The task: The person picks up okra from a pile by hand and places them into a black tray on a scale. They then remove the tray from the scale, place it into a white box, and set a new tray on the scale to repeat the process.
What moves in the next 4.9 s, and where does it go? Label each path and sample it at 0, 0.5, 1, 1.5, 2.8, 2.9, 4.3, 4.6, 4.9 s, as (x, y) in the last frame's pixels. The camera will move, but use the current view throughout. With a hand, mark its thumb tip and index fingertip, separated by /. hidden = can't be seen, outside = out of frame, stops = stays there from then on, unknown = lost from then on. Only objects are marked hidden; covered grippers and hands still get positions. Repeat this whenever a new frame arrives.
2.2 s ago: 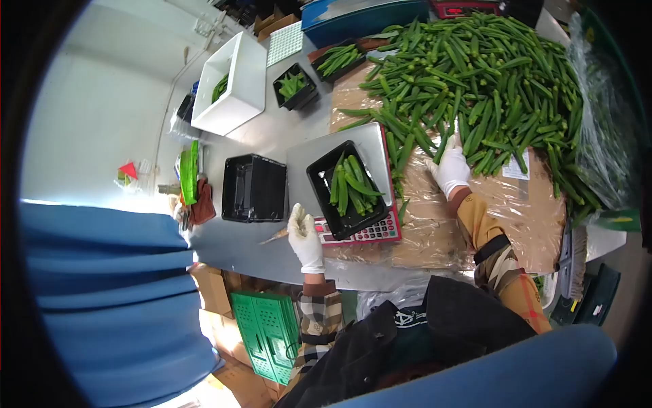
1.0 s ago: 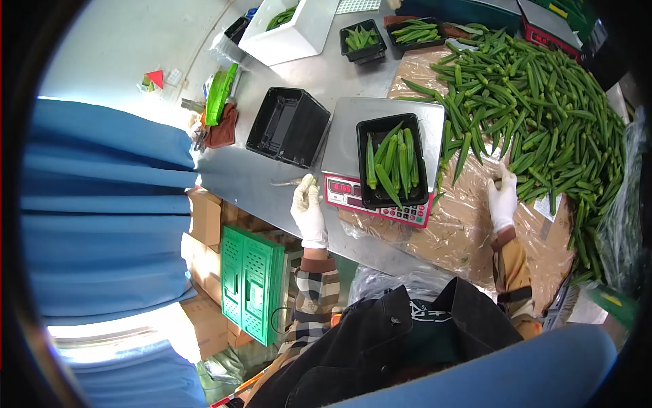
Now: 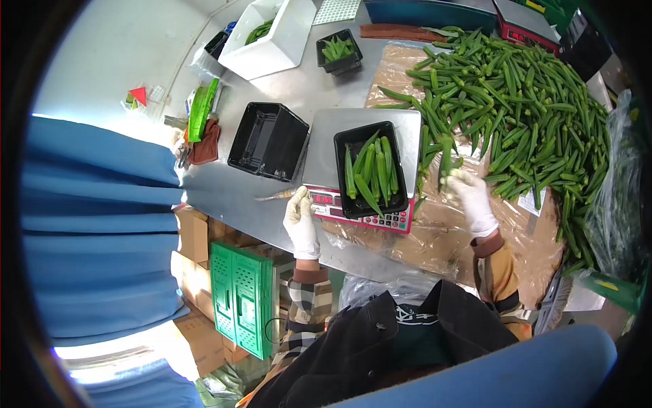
black plastic tray: (371, 170) (371, 170) (371, 170) (371, 170) (373, 96) (380, 79) (384, 46) stops
black plastic tray: (267, 141) (267, 141) (267, 141) (267, 141) (267, 141) (267, 141) (279, 135) (333, 153) (345, 150)
left hand: (305, 199)/(302, 188) (298, 202)/(296, 192) (365, 208)/(323, 177) (343, 189)/(327, 172) (357, 114)/(361, 115) (365, 92)/(367, 92) (267, 141)/(263, 139) (340, 172)/(342, 157) (371, 151)/(372, 134)
right hand: (449, 178)/(447, 174) (446, 181)/(449, 169) (439, 174)/(441, 167) (440, 195)/(442, 179) (454, 206)/(457, 197) (452, 207)/(453, 198) (564, 146)/(568, 143) (554, 129)/(558, 131) (578, 178)/(575, 182)

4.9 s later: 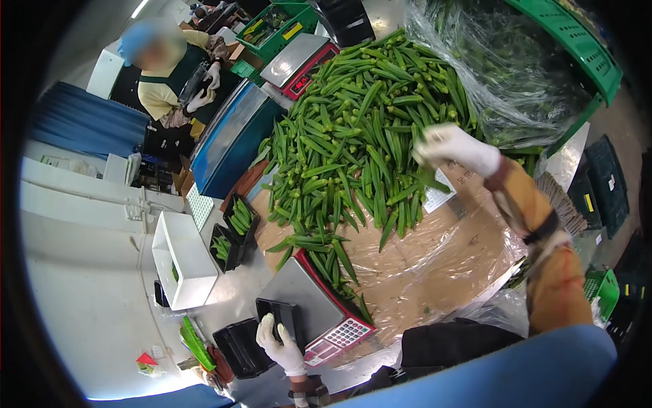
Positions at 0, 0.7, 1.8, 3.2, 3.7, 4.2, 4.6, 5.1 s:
bunch of green okra: hidden hidden hidden hidden (385, 301) (411, 295) (438, 274) (396, 279)
left hand: (281, 327)/(270, 319) (370, 157)/(355, 153) (380, 250)/(354, 234) (387, 307)/(374, 300) (403, 306)/(381, 298) (420, 310)/(398, 294) (432, 284)/(435, 261) (403, 296)/(400, 288)
right hand: (425, 155)/(429, 158) (408, 151)/(438, 136) (416, 210)/(411, 179) (443, 279)/(437, 271) (472, 237)/(468, 221) (497, 242)/(484, 228) (480, 249)/(466, 238) (483, 248)/(481, 229)

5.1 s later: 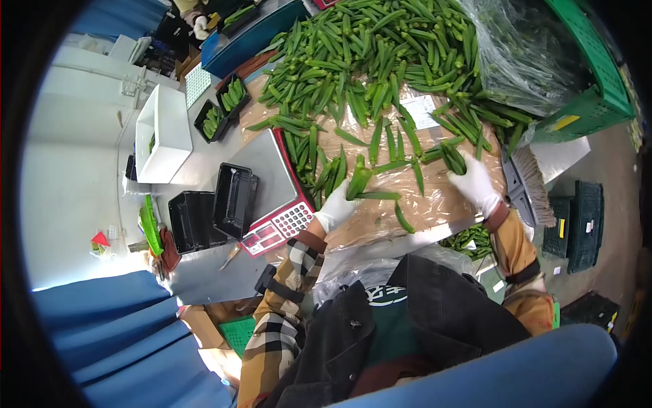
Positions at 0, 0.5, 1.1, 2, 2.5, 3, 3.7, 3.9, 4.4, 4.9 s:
small wooden-handled knife: (230, 256) (230, 256) (230, 256) (230, 256) (230, 255) (230, 253) (238, 272) (280, 259) (292, 245) (290, 261)
bunch of green okra: (359, 181) (381, 191) (387, 189) (388, 191) (230, 201) stops
bunch of green okra: (452, 158) (393, 178) hidden hidden hidden hidden hidden hidden hidden hidden
single okra pod: hidden hidden hidden hidden (199, 194) (211, 267) (245, 276) (279, 271) (284, 277) (275, 279)
left hand: (361, 193)/(360, 184) (381, 206)/(368, 181) (386, 211)/(371, 179) (387, 202)/(385, 188) (215, 197)/(220, 187) (214, 256)/(215, 255) (251, 272)/(249, 268) (286, 264)/(281, 256) (295, 274)/(287, 263) (277, 287)/(281, 273)
right hand: (451, 172)/(454, 156) (379, 187)/(375, 183) (380, 199)/(376, 184) (390, 195)/(384, 186) (215, 199)/(220, 191) (335, 193)/(328, 195) (333, 217)/(327, 217) (303, 250)/(297, 249) (293, 262)/(289, 252) (297, 269)/(278, 257)

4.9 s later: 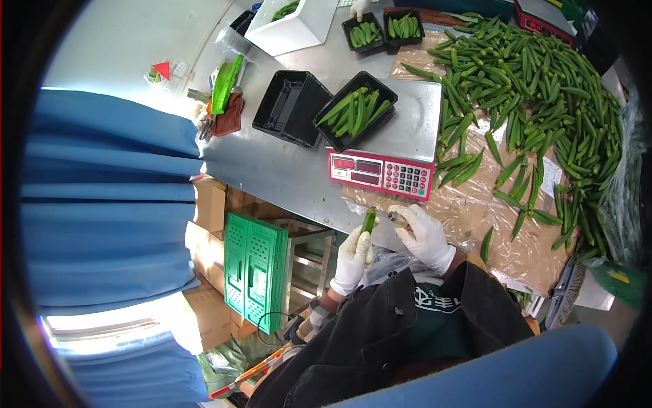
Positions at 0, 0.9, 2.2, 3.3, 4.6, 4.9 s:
black plastic tray: (356, 111) (356, 111) (356, 111) (356, 111) (396, 30) (375, 35)
small wooden-handled knife: (393, 217) (375, 235) (414, 215) stops
bunch of green okra: (356, 111) (356, 111) (356, 111) (356, 111) (397, 30) (374, 34)
single okra pod: (368, 223) (329, 245) hidden hidden hidden hidden
left hand: (367, 233)/(375, 222) (336, 251)/(328, 232) (304, 146)/(301, 137) (302, 148)/(298, 140) (367, 56)/(369, 58) (350, 57)/(354, 61)
right hand: (400, 230)/(394, 208) (383, 242)/(373, 228) (479, 251)/(491, 242) (470, 219)/(470, 214) stops

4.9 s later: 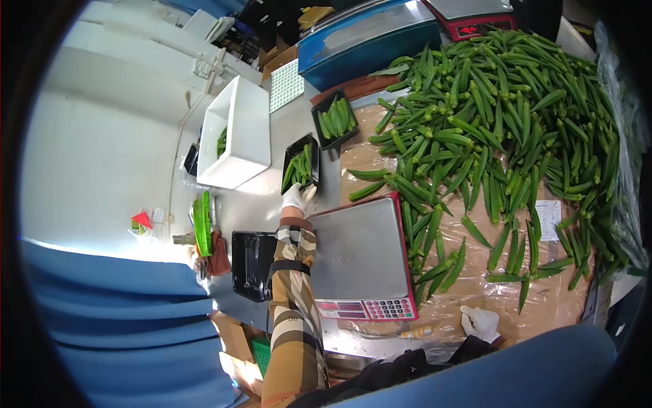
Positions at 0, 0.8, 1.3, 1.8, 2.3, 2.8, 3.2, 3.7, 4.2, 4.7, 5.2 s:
black plastic tray: (301, 166) (449, 18) (449, 18) (449, 18) (449, 18) (449, 18) hidden hidden hidden hidden hidden
black plastic tray: (253, 264) (267, 260) (333, 270) stops
bunch of green okra: (298, 168) (470, 17) (470, 17) (470, 17) (470, 17) (470, 17) hidden hidden hidden hidden hidden
bunch of green okra: hidden hidden hidden hidden hidden hidden hidden hidden (452, 282) (475, 311) (508, 299)
bunch of green okra: hidden hidden hidden hidden hidden hidden hidden hidden (513, 310) (541, 301) (569, 268)
left hand: (296, 180)/(303, 180) (253, 272)/(255, 272) (337, 310)/(336, 302) (480, 195)/(477, 186) (504, 196)/(498, 194) (439, 273)/(427, 252) (492, 305)/(495, 273) (451, 320)/(453, 302) (452, 301)/(452, 283) (476, 323)/(478, 303) (499, 310)/(508, 292)
right hand: (464, 314)/(464, 309) (470, 319)/(471, 313) (571, 263)/(587, 248) (533, 196)/(555, 184) (504, 194)/(502, 186) (567, 247)/(578, 227) (497, 302)/(503, 280) (554, 308)/(558, 296) (524, 314)/(527, 301) (540, 312)/(553, 296) (565, 281)/(572, 271)

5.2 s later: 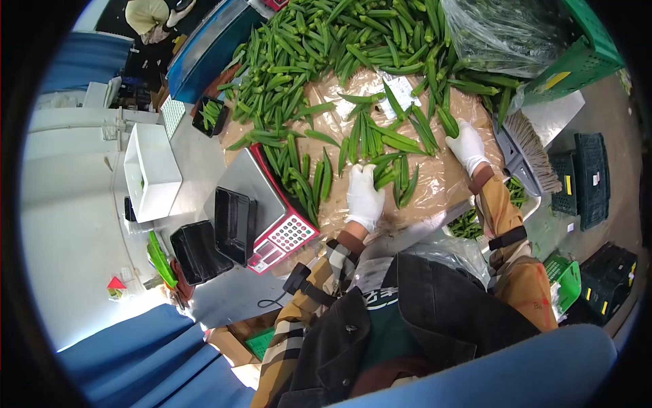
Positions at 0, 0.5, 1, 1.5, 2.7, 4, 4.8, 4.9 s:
black plastic tray: (235, 226) (235, 226) (235, 226) (235, 226) (235, 226) (197, 154) (203, 147) (203, 147)
bunch of green okra: (383, 174) (400, 164) (417, 186) (393, 201) (223, 232) (198, 154) (202, 148) (202, 148)
bunch of green okra: (447, 122) (424, 123) (405, 134) (423, 128) hidden hidden hidden hidden
single okra pod: hidden hidden hidden (416, 169) (416, 169) (416, 169) (410, 165) (402, 139)
left hand: (378, 187)/(373, 167) (399, 173)/(385, 159) (412, 194)/(402, 175) (397, 204)/(401, 188) (192, 247)/(193, 236) (199, 173)/(202, 172) (195, 256)/(199, 257) (191, 258)/(194, 258)
right hand: (449, 136)/(454, 125) (430, 139)/(434, 123) (412, 152)/(416, 133) (424, 148)/(424, 129) (308, 215)/(303, 210) (370, 201)/(366, 203) (410, 171)/(410, 158) (405, 148)/(408, 136)

